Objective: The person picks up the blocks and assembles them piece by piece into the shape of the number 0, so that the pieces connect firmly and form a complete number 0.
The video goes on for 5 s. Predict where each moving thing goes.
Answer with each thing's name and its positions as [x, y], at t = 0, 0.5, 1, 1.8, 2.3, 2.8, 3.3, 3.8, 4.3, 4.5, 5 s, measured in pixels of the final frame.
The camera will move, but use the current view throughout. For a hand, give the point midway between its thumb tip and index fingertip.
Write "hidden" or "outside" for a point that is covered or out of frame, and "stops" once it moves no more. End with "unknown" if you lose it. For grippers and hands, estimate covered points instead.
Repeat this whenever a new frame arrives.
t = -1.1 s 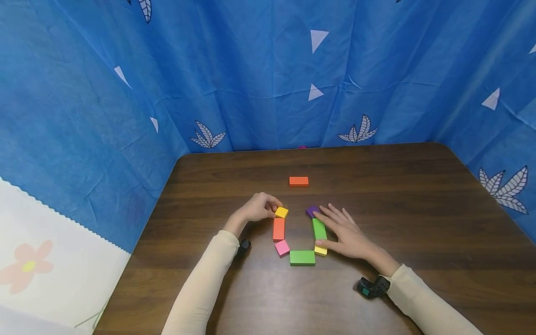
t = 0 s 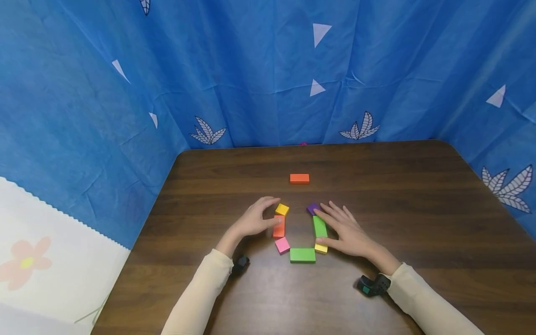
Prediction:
orange rectangular block: [300, 178] [300, 178] [300, 178] [300, 178] [300, 178] [299, 179] [300, 180] [299, 187] [298, 198] stops
left hand: [281, 212] [283, 228] stops

